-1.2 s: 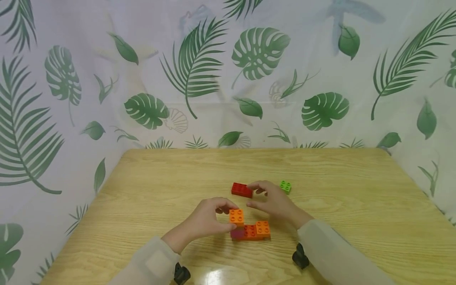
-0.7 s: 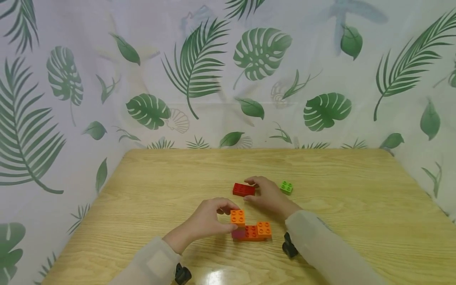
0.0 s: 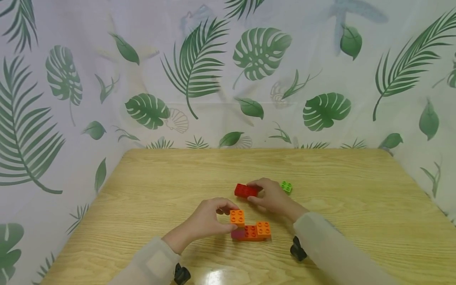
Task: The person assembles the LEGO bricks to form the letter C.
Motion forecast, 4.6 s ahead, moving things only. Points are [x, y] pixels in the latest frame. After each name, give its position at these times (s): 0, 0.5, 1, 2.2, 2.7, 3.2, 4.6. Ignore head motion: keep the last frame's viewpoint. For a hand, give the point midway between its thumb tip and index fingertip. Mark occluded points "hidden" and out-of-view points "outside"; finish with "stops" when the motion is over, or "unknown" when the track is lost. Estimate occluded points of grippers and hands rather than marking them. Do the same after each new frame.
red rectangular LEGO brick: [247, 192] [252, 193] [251, 207] [252, 214] stops
right hand: [253, 188] [258, 190] [257, 202] [258, 209] [258, 209] [258, 208] [283, 183]

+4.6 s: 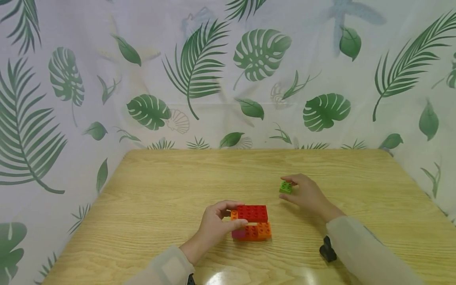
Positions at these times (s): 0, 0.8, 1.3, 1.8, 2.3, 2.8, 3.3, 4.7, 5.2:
red rectangular LEGO brick: [252, 213] [252, 213] [252, 213] [252, 213] [252, 213] [252, 213] [252, 214] [251, 204] [249, 196]
lime green square LEGO brick: [286, 188] [287, 188] [281, 196] [273, 213] [268, 219] [269, 219] [269, 218] [265, 213] [261, 203]
left hand: [251, 206] [251, 206] [251, 206] [250, 206] [250, 206] [251, 206] [252, 207] [241, 213] [240, 206]
right hand: [283, 184] [286, 184] [281, 192] [272, 208] [268, 214] [269, 213] [268, 212] [268, 205] [267, 198]

